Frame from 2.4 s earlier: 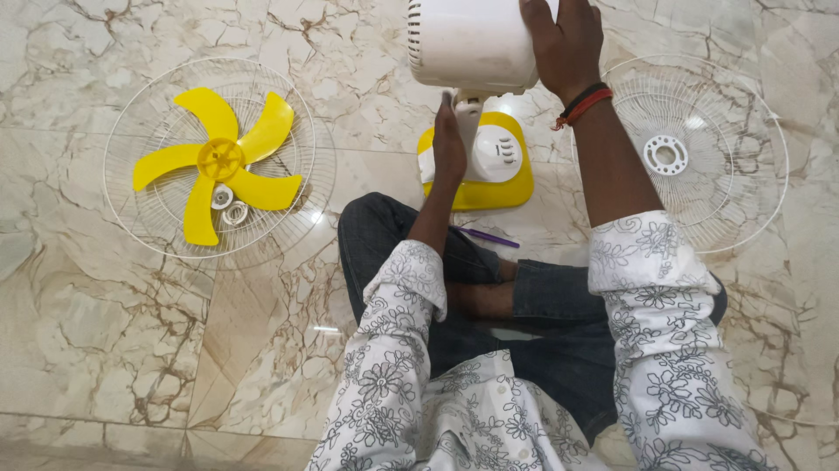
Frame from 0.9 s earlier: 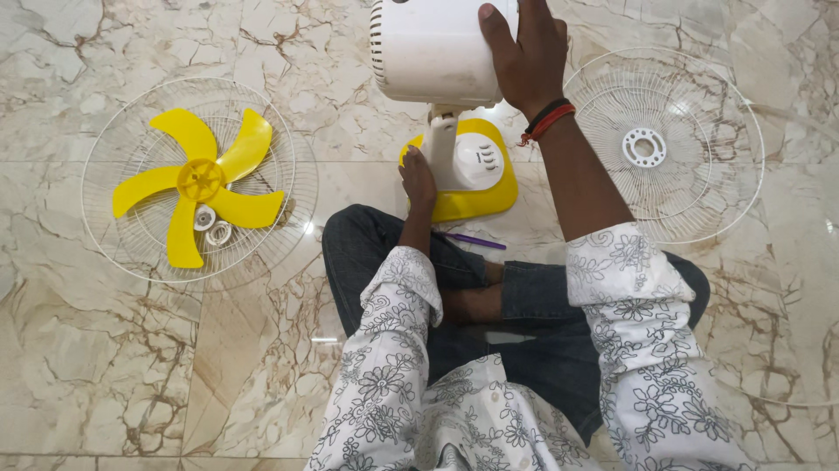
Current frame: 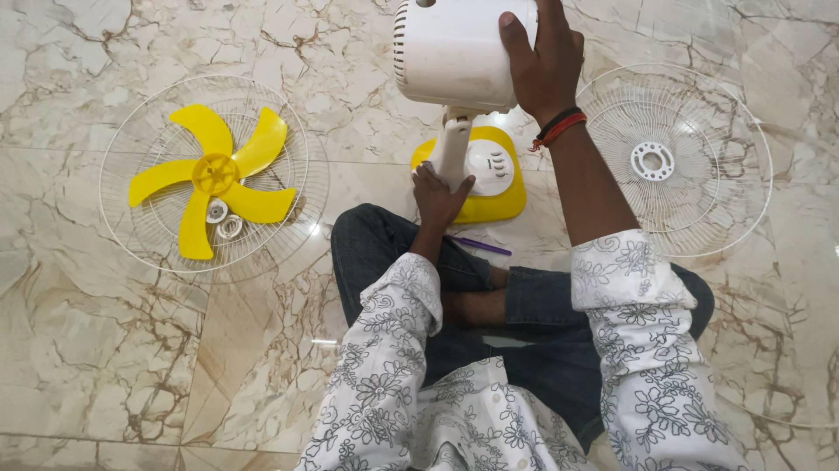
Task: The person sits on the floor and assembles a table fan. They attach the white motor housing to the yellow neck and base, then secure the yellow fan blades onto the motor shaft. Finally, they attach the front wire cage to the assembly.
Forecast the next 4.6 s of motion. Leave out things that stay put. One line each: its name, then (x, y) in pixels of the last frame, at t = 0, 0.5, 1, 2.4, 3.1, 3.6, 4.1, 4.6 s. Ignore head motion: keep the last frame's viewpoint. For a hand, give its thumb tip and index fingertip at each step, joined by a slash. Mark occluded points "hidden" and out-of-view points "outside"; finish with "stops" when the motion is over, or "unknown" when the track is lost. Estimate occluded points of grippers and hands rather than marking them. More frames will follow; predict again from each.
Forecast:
white fan body with yellow base: (456, 124) (461, 123) (473, 123) (522, 198) (496, 190) (467, 186) stops
small gray-brown wiping cloth: (426, 170) (434, 155) hidden hidden (468, 169) (441, 163) (453, 174) (452, 160)
left hand: (475, 179)/(423, 160) (477, 177)/(429, 148) (482, 172)/(451, 132) (493, 206)/(489, 170) (459, 179)/(461, 152) (431, 178)/(428, 143) (443, 192)/(442, 155) (442, 190)/(451, 144)
right hand: (508, 21)/outside (511, 73)/(563, 27) (445, 124)/(467, 109) (514, 218)/(528, 196) (539, 206)/(568, 194) (505, 200)/(497, 193) (506, 197)/(501, 193) (510, 197)/(506, 196)

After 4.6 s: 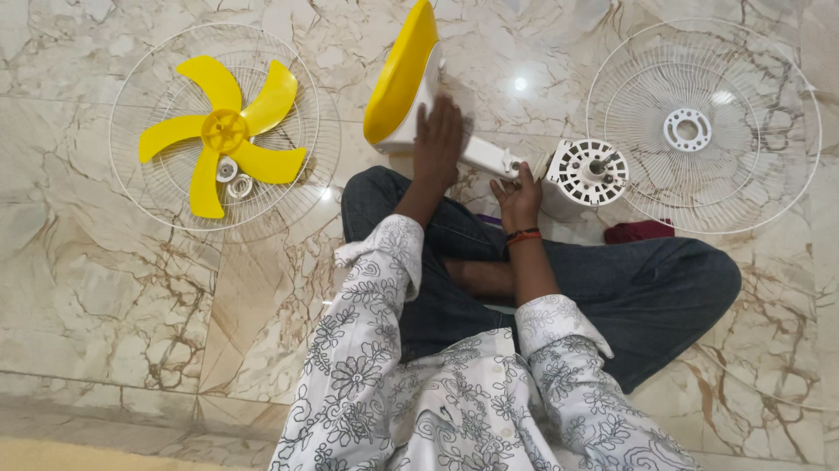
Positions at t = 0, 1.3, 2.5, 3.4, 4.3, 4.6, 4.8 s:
small gray-brown wiping cloth: (461, 126) (485, 147) (452, 145) (463, 146) (433, 130) (455, 137) (476, 137)
left hand: (450, 159)/(460, 109) (483, 164)/(484, 130) (472, 177)/(482, 138) (478, 189)/(485, 148) (441, 169)/(446, 125) (478, 169)/(473, 131) (479, 174)/(488, 134)
right hand: (522, 167)/(519, 165) (530, 163)/(509, 154) (502, 159)/(505, 151) (499, 155)/(497, 150) (517, 153)/(506, 152) stops

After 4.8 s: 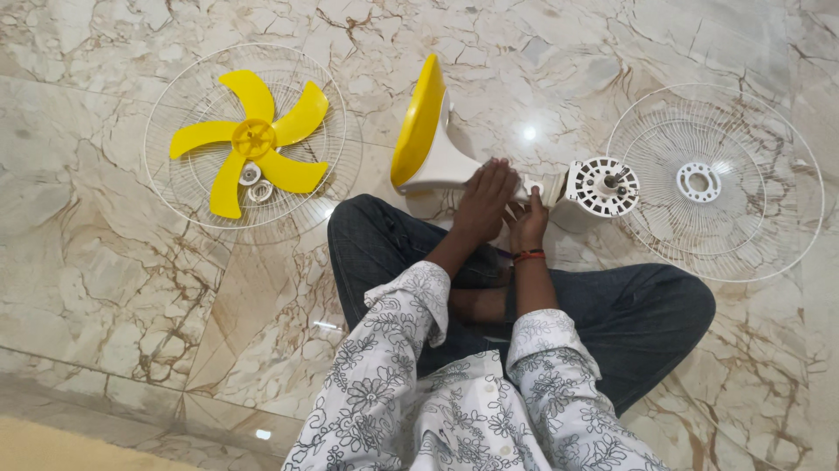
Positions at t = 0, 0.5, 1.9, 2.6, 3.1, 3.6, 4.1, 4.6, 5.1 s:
small gray-brown wiping cloth: (499, 171) (494, 176) (465, 163) (468, 158) (458, 152) (468, 154) hidden hidden hidden
left hand: (498, 207)/(512, 170) (519, 211)/(518, 173) (470, 204)/(469, 160) (485, 201)/(475, 157) (475, 204)/(465, 154) (475, 190)/(474, 151) (468, 186)/(469, 156) (508, 217)/(516, 180) (488, 214)/(488, 176)

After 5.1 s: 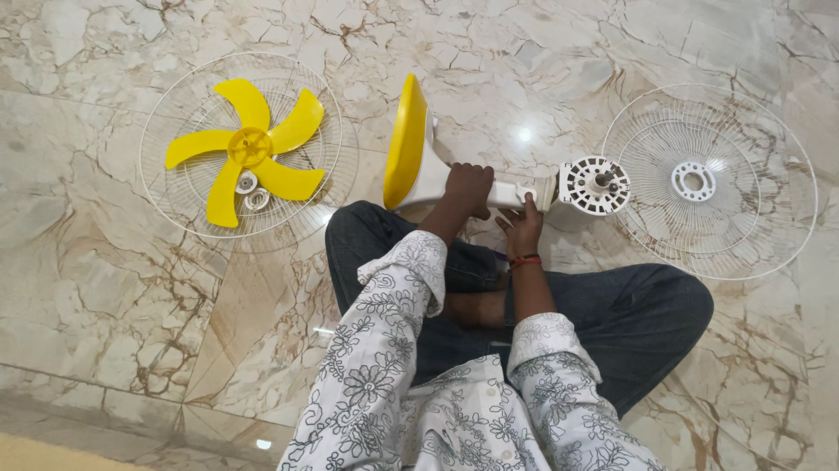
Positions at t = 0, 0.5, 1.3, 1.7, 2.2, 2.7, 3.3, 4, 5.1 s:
left hand: (484, 216)/(484, 178) (463, 207)/(469, 173) (491, 220)/(488, 181) (475, 209)/(481, 173) (474, 207)/(482, 173) (474, 207)/(481, 174) (452, 210)/(452, 169) (446, 208)/(459, 166) (486, 212)/(487, 169)
right hand: (531, 194)/(520, 193) (530, 194)/(516, 195) (528, 194)/(515, 192) (535, 208)/(527, 198) (500, 214)/(515, 206) (499, 217)/(516, 203) (509, 216)/(519, 199) (521, 206)/(520, 200) (531, 200)/(516, 194)

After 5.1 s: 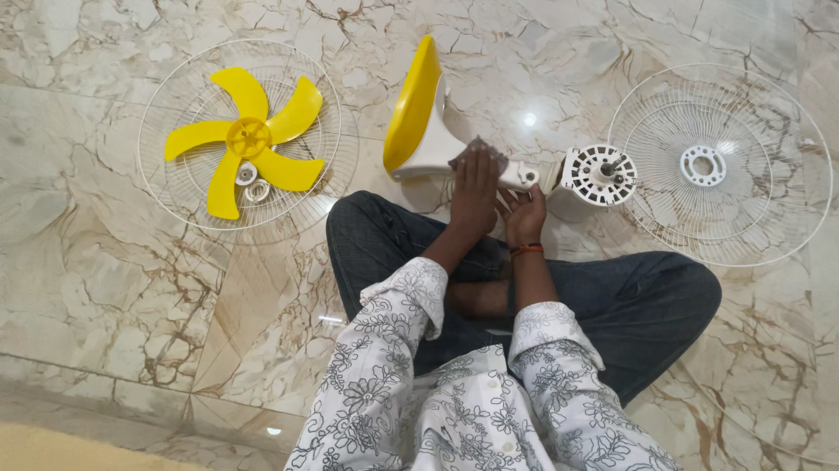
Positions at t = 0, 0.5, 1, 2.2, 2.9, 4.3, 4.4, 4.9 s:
small gray-brown wiping cloth: (478, 154) (440, 142) (444, 136) (433, 138) (441, 143) (437, 151) stops
left hand: (490, 199)/(491, 155) (455, 190)/(448, 142) (454, 182)/(453, 134) (456, 183)/(438, 135) (455, 186)/(445, 142) (404, 150)/(390, 148) (411, 155)/(397, 153) (421, 169)/(406, 178)
right hand: (537, 186)/(521, 180) (528, 180)/(516, 180) (529, 178)/(517, 179) (525, 179)/(514, 180) (526, 179)/(514, 180) (434, 180)/(448, 137) (438, 188)/(453, 138) (442, 192)/(448, 139)

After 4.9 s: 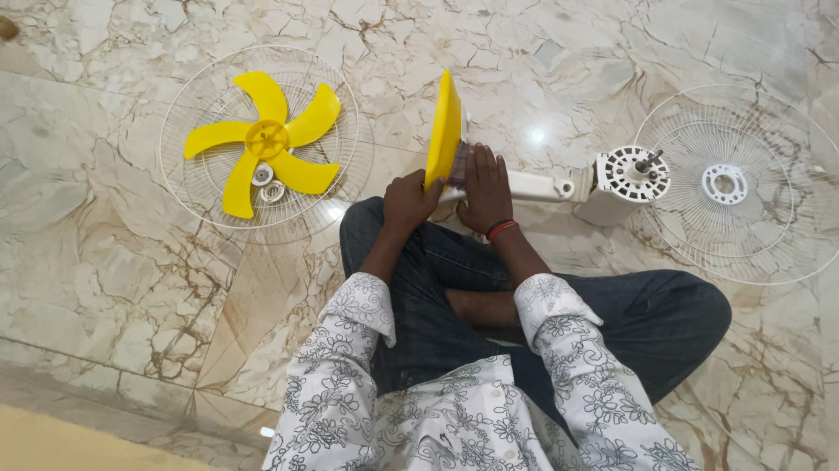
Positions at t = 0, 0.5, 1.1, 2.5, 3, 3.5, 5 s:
small gray-brown wiping cloth: (463, 164) (488, 169) (522, 180) (527, 184) (535, 191) (544, 185) hidden
left hand: (443, 179)/(427, 187) (450, 181)/(447, 184) (448, 183)/(439, 186) (444, 178)/(438, 188) stops
right hand: (462, 202)/(471, 151) (450, 216)/(465, 158) (473, 213)/(502, 163) (478, 212)/(501, 174) (488, 222)/(513, 179) (500, 209)/(504, 181) (469, 154)/(466, 163)

